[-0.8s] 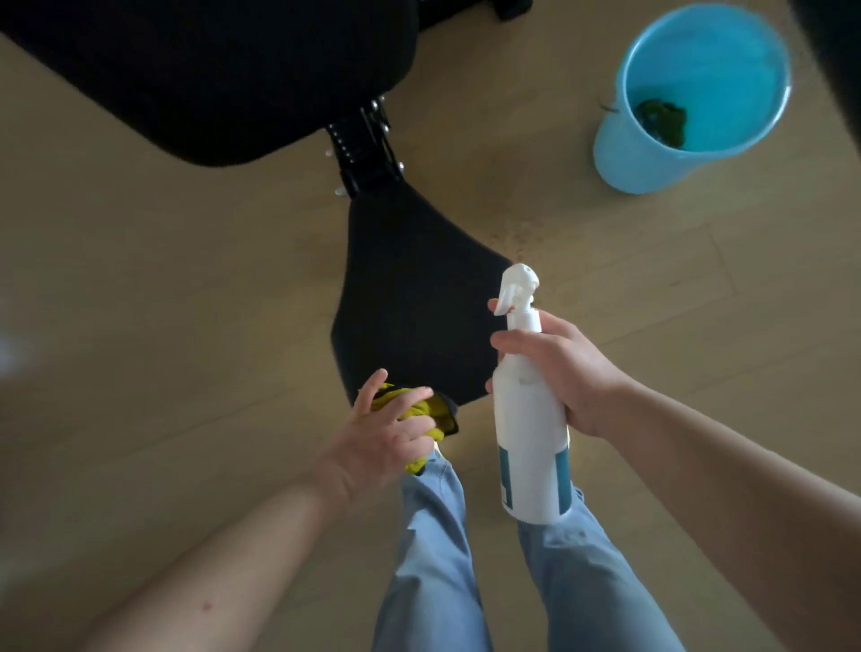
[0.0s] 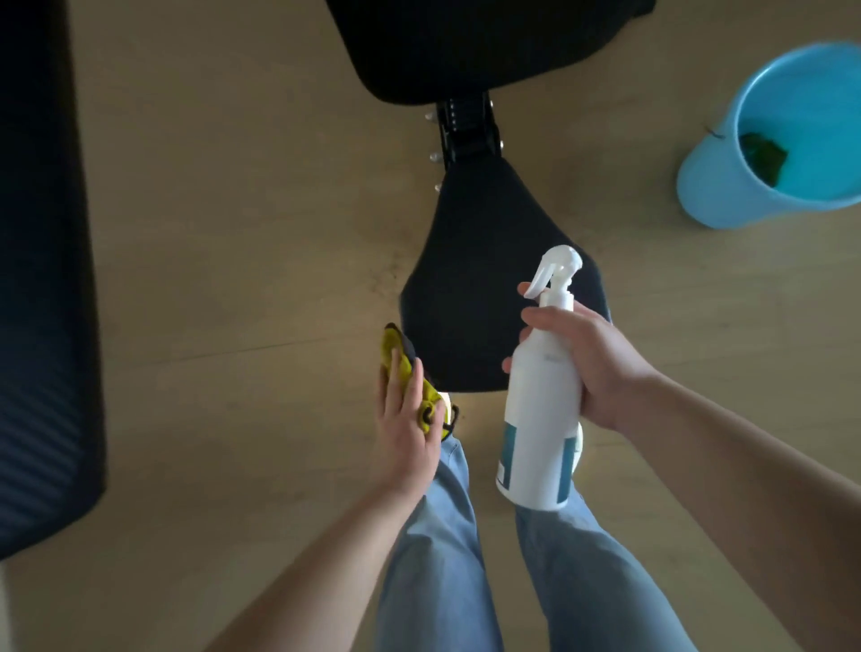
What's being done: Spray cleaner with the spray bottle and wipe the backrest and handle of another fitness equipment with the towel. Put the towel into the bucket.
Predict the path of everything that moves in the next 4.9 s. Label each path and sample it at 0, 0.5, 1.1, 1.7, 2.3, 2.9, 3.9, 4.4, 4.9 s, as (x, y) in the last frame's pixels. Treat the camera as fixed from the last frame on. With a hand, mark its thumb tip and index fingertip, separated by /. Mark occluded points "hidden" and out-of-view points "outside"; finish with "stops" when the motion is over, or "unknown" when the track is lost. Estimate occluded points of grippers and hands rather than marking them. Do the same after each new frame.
white spray bottle: (543, 387) (517, 359) (542, 345) (626, 394) outside outside outside outside outside
yellow and dark grey towel: (416, 382) (434, 376) (404, 323) (483, 325) (839, 535) outside outside outside outside
left hand: (440, 392)/(418, 353) (416, 301)/(388, 276) (450, 262)/(418, 231) (560, 339)/(571, 323) outside outside outside outside outside
right hand: (520, 315)/(512, 288) (490, 297)/(485, 274) (509, 286)/(508, 266) (599, 316)/(599, 308) outside outside outside outside outside

